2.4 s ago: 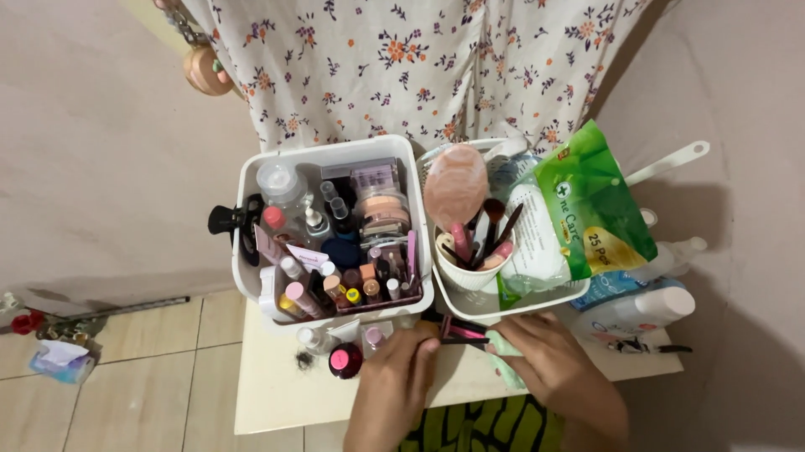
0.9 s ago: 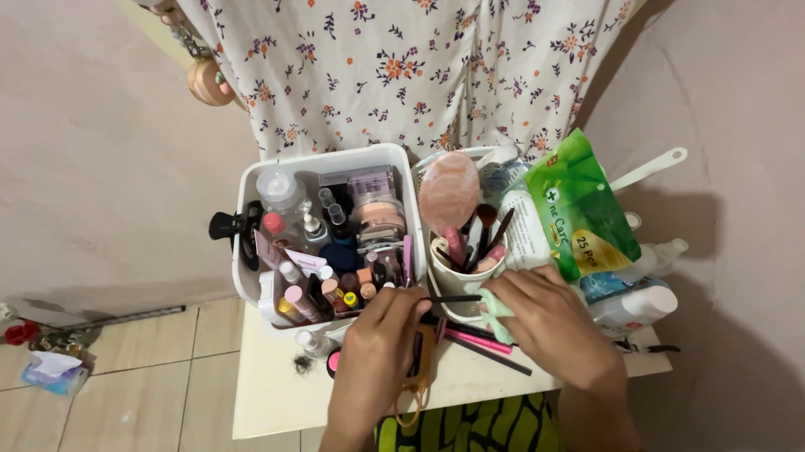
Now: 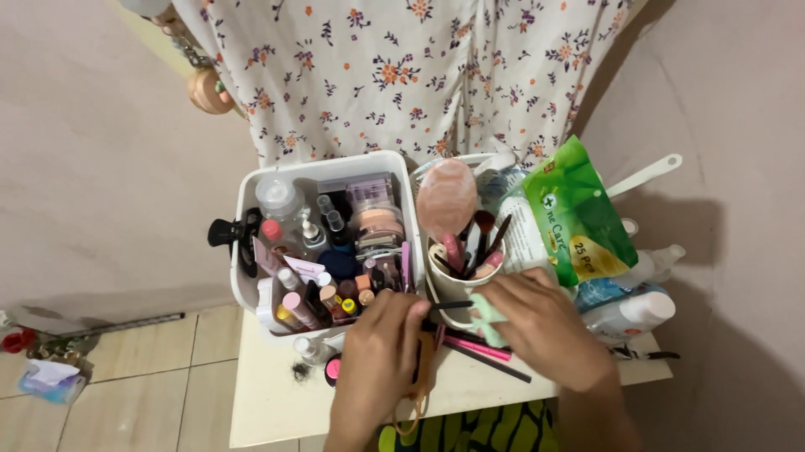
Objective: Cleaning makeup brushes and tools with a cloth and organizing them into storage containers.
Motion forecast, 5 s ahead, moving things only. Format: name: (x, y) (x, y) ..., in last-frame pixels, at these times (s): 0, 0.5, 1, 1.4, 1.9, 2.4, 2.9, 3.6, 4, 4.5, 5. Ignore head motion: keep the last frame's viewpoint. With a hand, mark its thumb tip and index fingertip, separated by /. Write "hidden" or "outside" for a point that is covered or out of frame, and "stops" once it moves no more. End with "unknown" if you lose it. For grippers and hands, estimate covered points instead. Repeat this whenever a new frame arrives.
light green and pink cloth: (489, 320) (492, 323) (537, 312) (561, 279) (504, 294) (503, 309) (491, 306) (464, 330) (477, 322) (476, 327) (497, 334)
thin black makeup brush: (458, 304) (458, 311) (474, 323) (490, 300) (505, 299) (502, 306) (496, 299) (465, 312) (481, 304) (478, 313) (495, 308)
left hand: (423, 307)/(423, 311) (422, 320)/(424, 315) (439, 342)/(436, 336) (452, 343)/(452, 336) (474, 345)/(481, 342) (481, 353)/(486, 351) (473, 352)/(476, 344) (452, 370)/(460, 347) (468, 359)/(466, 349) (464, 362)/(466, 340) (460, 352)/(451, 350)
right hand: (491, 321)/(471, 298) (492, 327)/(475, 300) (526, 303)/(509, 287) (605, 252)/(571, 243) (542, 294)/(510, 274) (515, 290)/(471, 292) (503, 289)/(471, 285) (463, 317)/(437, 311) (483, 309)/(459, 307) (480, 315)/(459, 309) (510, 328)/(498, 299)

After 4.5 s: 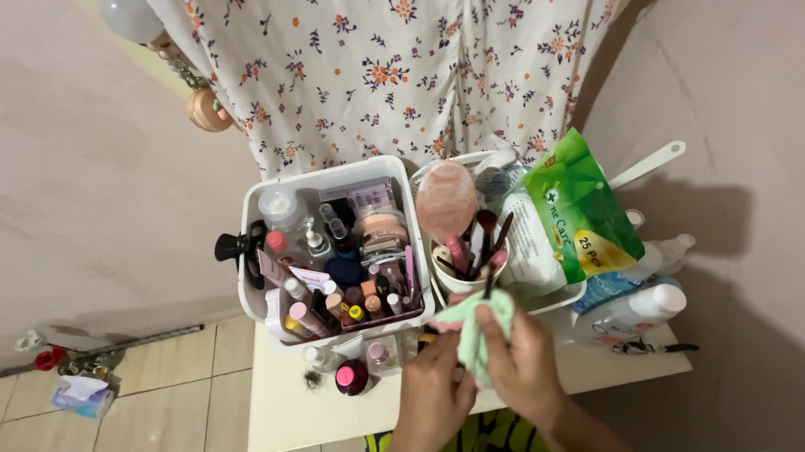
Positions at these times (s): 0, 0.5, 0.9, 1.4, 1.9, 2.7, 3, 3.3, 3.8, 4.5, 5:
light green and pink cloth: (479, 328) (502, 333) (508, 332) (503, 331) (506, 330) (493, 347) (511, 345) (501, 342) (510, 337) (492, 330) (498, 302)
thin black makeup brush: (482, 313) (498, 306) (456, 334) (462, 326) (464, 325) (468, 331) (474, 333) (468, 327) (471, 323) (443, 301) (442, 243)
left hand: (472, 362)/(473, 340) (465, 354)/(456, 352) (443, 344)/(448, 326) (429, 335)/(430, 324) (431, 336)/(434, 323) (457, 336)/(462, 327) (452, 338)/(445, 339) (449, 333)/(446, 330) (442, 335)/(447, 322) (418, 307)/(403, 296) (428, 268)/(418, 254)
right hand: (482, 315)/(461, 310) (515, 326)/(500, 297) (484, 342)/(463, 329) (503, 333)/(483, 316) (509, 331)/(485, 313) (498, 341)/(480, 334) (519, 338)/(497, 329) (502, 339)/(484, 322) (511, 335)/(493, 318) (492, 321)/(475, 294) (492, 292)/(482, 280)

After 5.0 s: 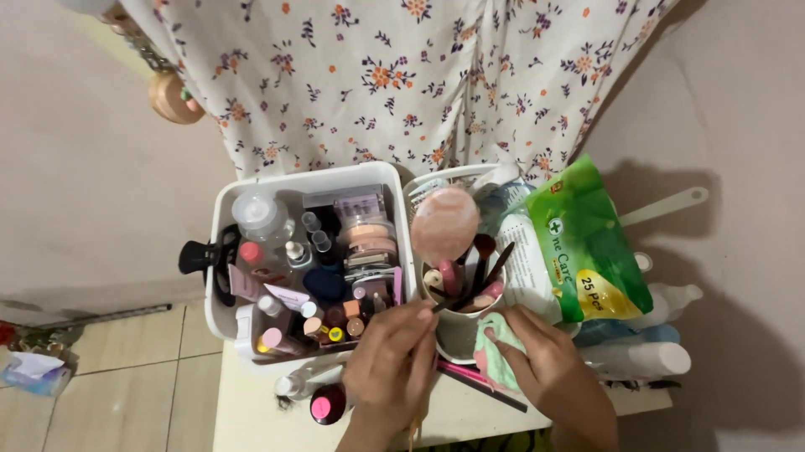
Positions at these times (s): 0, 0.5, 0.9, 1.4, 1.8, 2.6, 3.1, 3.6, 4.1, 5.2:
light green and pink cloth: (498, 349) (495, 345) (496, 359) (505, 420) (495, 412) (507, 407) (523, 411) (508, 439) (519, 410) (517, 425)
thin black makeup brush: (454, 300) (471, 288) (471, 302) hidden hidden hidden hidden hidden hidden hidden
slim dark gray makeup pencil: (484, 389) (484, 389) (484, 389) (484, 389) (481, 390) (475, 392) (490, 398) (471, 409) (466, 396) (513, 398)
left hand: (434, 324)/(427, 313) (448, 307)/(453, 296) (447, 322)/(455, 300) (448, 407)/(470, 400) (454, 396)/(459, 394) (444, 397)/(454, 379) (442, 408)/(465, 390) (488, 424)/(467, 373) (464, 414)/(468, 386) (481, 427)/(483, 424)
right hand: (493, 338)/(483, 321) (493, 338)/(482, 309) (499, 352)/(480, 329) (513, 417)/(492, 384) (482, 417)/(477, 390) (499, 414)/(497, 387) (523, 423)/(513, 397) (491, 423)/(480, 393) (507, 405)/(509, 366) (528, 409)/(490, 384)

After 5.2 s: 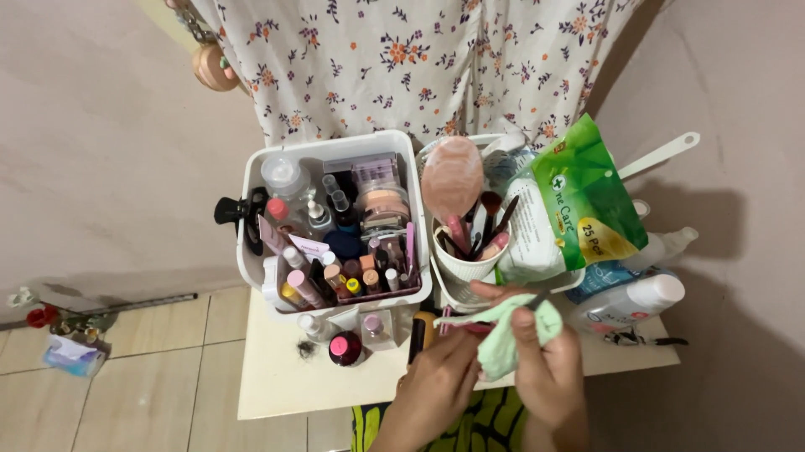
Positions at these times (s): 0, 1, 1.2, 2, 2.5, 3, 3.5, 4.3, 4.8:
light green and pink cloth: (509, 334) (461, 341) (470, 324) (454, 314) (451, 325) (460, 329) (472, 317) (504, 319) (485, 322)
slim dark gray makeup pencil: (508, 321) (486, 302) (490, 295) (476, 261) (477, 274) (490, 277) (500, 273) (456, 323) (454, 307)
left hand: (480, 357)/(483, 355) (444, 349)/(453, 346) (460, 348)/(464, 324) (460, 323)/(457, 309) (449, 328)/(449, 323) (455, 337)/(452, 324) (447, 340)/(461, 312) (443, 331)/(450, 318) (448, 320)/(447, 301)
right hand: (517, 314)/(485, 305) (463, 323)/(444, 307) (473, 303)/(449, 291) (455, 298)/(446, 296) (450, 310)/(449, 323) (459, 314)/(447, 322) (472, 303)/(461, 320) (470, 338)/(461, 326) (464, 341)/(455, 287)

